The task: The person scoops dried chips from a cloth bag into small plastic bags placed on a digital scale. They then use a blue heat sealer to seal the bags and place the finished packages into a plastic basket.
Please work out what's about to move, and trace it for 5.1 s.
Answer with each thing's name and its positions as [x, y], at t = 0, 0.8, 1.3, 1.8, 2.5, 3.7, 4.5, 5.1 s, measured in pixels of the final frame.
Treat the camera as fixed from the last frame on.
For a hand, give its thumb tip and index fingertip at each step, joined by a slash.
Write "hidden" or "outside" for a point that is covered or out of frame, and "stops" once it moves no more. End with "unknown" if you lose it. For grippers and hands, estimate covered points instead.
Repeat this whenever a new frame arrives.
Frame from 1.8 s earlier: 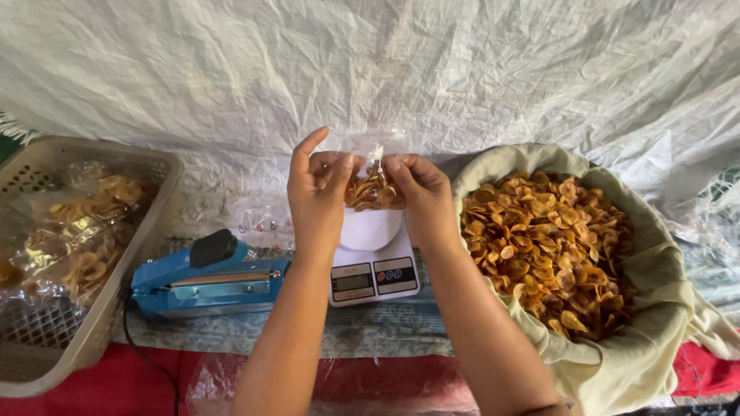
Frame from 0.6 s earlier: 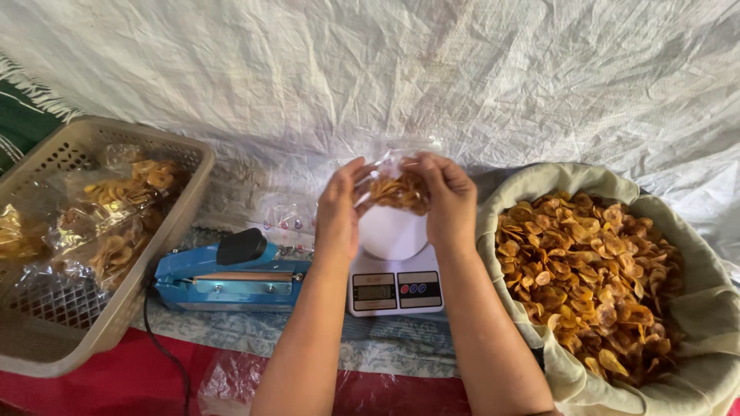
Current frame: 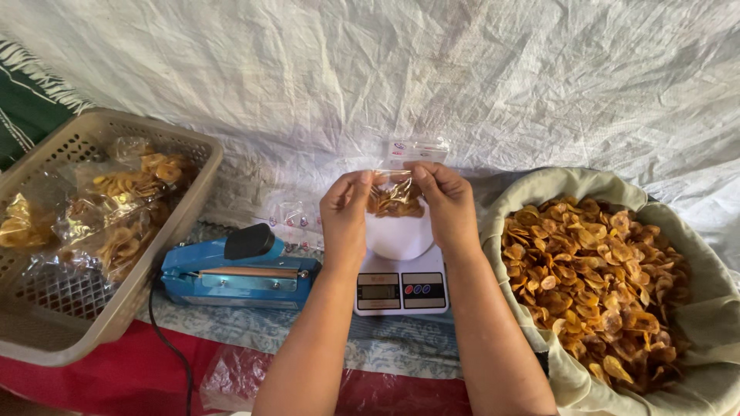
small clear bag of chips: [394, 194] [371, 189] [380, 193] [384, 192] [395, 200] [398, 210] [250, 270] [224, 274]
left hand: [366, 178]/[376, 177] [327, 175]/[332, 174] [343, 176]/[341, 176] [354, 175]/[352, 176] [374, 178]/[379, 177] [365, 167]/[371, 170] [238, 307]/[226, 284] [237, 292]/[219, 277]
right hand: [416, 168]/[405, 165] [401, 182]/[396, 177] [430, 178]/[416, 176] [426, 176]/[416, 173] [420, 182]/[414, 177] [417, 167]/[404, 176] [265, 284]/[243, 272] [273, 304]/[242, 282]

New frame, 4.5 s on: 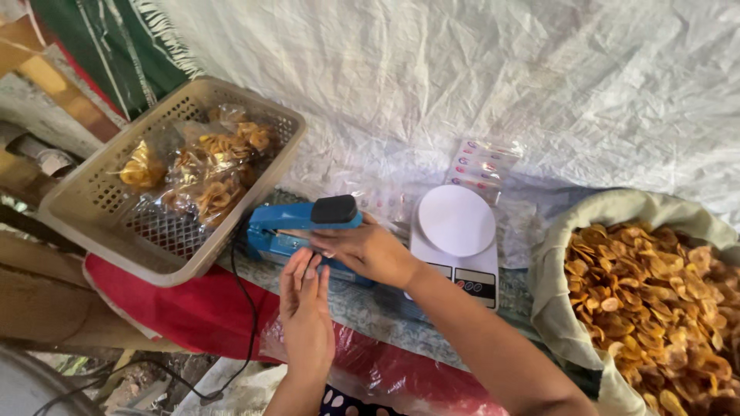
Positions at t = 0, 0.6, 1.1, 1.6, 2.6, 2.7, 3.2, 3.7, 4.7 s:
small clear bag of chips: [324, 243] [301, 242] [299, 244] [298, 245] [306, 239] [306, 236] [309, 205] [320, 209] [323, 207]
left hand: [309, 274]/[301, 251] [308, 261]/[295, 244] [321, 260]/[291, 237] [323, 260]/[277, 236] [332, 265]/[277, 236] [331, 264]/[275, 236] [331, 265]/[276, 238] [333, 267]/[276, 239] [325, 258]/[300, 241]
right hand: [335, 258]/[317, 243] [339, 278]/[315, 252] [313, 244]/[287, 224] [314, 248]/[281, 226] [349, 259]/[325, 238] [354, 243]/[334, 228] [330, 243]/[319, 216] [345, 252]/[331, 228] [356, 249]/[338, 228]

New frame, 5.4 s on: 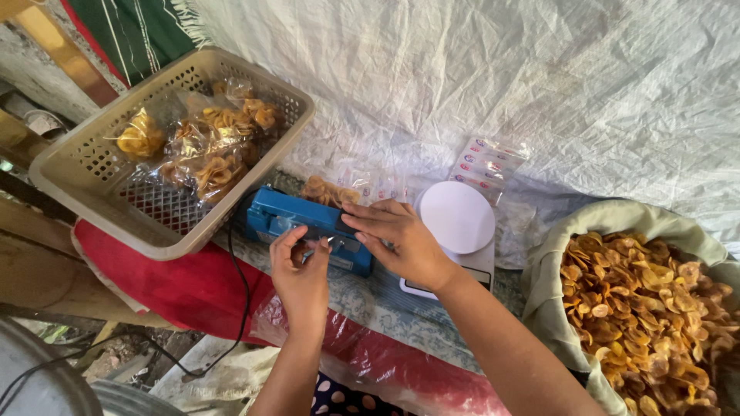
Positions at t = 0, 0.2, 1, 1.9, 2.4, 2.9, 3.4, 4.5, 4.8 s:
small clear bag of chips: [330, 194] [333, 196] [320, 197] [320, 199] [320, 199] [321, 196] [320, 197] [455, 230] [476, 233]
blue heat sealer: [308, 225] [311, 227] [304, 228] [305, 228] [306, 226] [307, 224] [306, 224] [323, 226] [323, 226]
left hand: [324, 244]/[308, 230] [326, 244]/[309, 231] [326, 243]/[299, 227] [305, 238]/[311, 244] [313, 237]/[316, 246] [308, 237]/[311, 244] [302, 229]/[306, 233] [443, 205]/[446, 215] [466, 205]/[462, 180]
right hand: [361, 241]/[345, 218] [361, 241]/[343, 217] [350, 237]/[331, 213] [352, 245]/[337, 222] [352, 242]/[339, 221] [353, 240]/[340, 220] [353, 242]/[340, 220] [424, 236]/[424, 210] [478, 223]/[463, 205]

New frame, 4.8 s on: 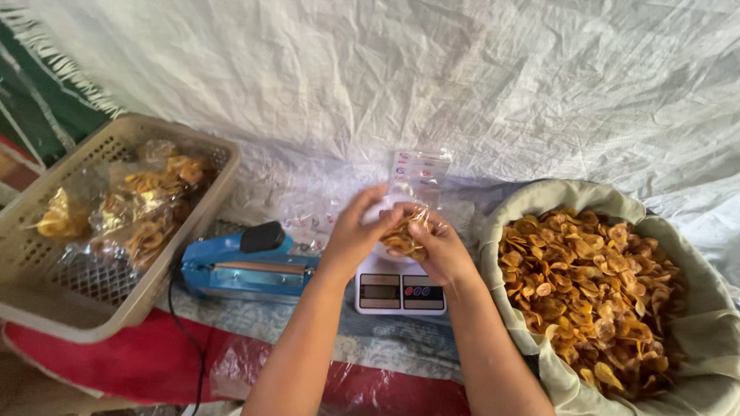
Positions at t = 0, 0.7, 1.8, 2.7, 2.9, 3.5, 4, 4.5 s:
small clear bag of chips: [406, 235] [402, 235] [404, 228] [154, 177] stops
small clear plastic bag: hidden hidden hidden hidden hidden [467, 209] [460, 200] [442, 213]
left hand: [396, 209]/[389, 186] [395, 223]/[401, 209] [396, 221]/[398, 209] [108, 133]/[56, 107] [211, 142]/[164, 106] [431, 186]/[424, 164] [422, 181]/[418, 165] [445, 227]/[444, 203]
right hand: [412, 223]/[398, 209] [407, 231]/[394, 216] [412, 222]/[405, 211] [455, 210]/[453, 197] [452, 221]/[456, 203] [451, 217]/[456, 214] [447, 209]/[448, 205] [470, 204]/[459, 200]

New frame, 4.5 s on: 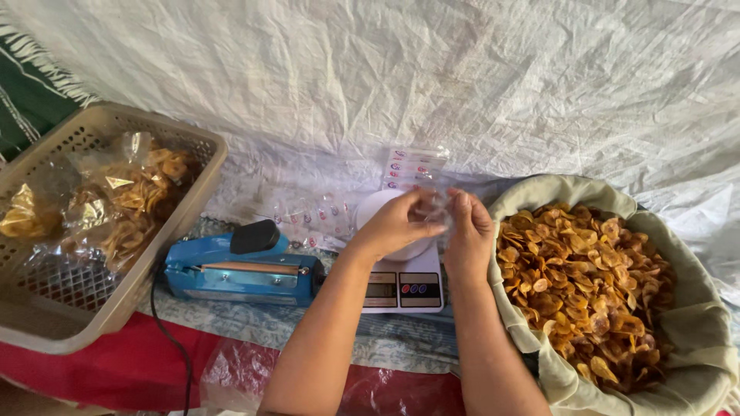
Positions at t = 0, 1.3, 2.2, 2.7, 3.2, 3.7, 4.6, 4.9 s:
small clear plastic bag: [436, 209] [421, 195] [497, 213] [481, 229] [483, 223] [471, 210] stops
dried chip: hidden hidden hidden hidden [492, 211] [491, 192] hidden hidden
left hand: [439, 223]/[437, 198] [417, 182]/[413, 203] [476, 218]/[491, 202] [467, 204]/[472, 204] [466, 212]/[468, 206] [454, 215]/[463, 193] [464, 216]/[475, 195] [453, 207]/[466, 185]
right hand: [464, 200]/[453, 196] [423, 205]/[441, 192] [510, 203]/[497, 193] [602, 241]/[603, 237] [502, 216]/[498, 205] [496, 197]/[488, 193] [471, 240]/[472, 240] [580, 240]/[573, 227]

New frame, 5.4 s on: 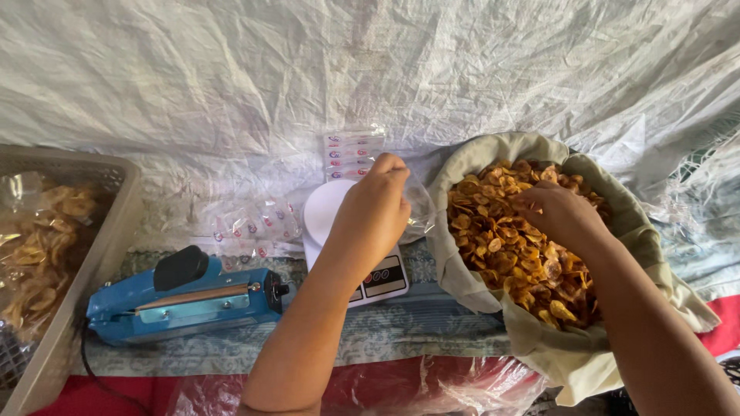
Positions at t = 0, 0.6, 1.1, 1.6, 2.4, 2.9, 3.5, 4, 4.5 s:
small clear plastic bag: [416, 208] [422, 210] [413, 201] [412, 202] [416, 204] [421, 208] [431, 218] stops
left hand: [401, 196]/[406, 175] [411, 209]/[410, 194] [400, 197]/[401, 173] [395, 198]/[399, 175] [399, 198]/[402, 175] [406, 209]/[406, 195] [420, 221]/[418, 206] [414, 211]/[413, 201] [423, 226]/[417, 212]
right hand: [523, 213]/[520, 199] [490, 187]/[483, 171] [479, 182]/[477, 175] [521, 226]/[508, 206] [541, 208]/[530, 193] [521, 230]/[523, 217] [449, 208]/[440, 194] [514, 229]/[511, 220] [441, 205]/[436, 188]

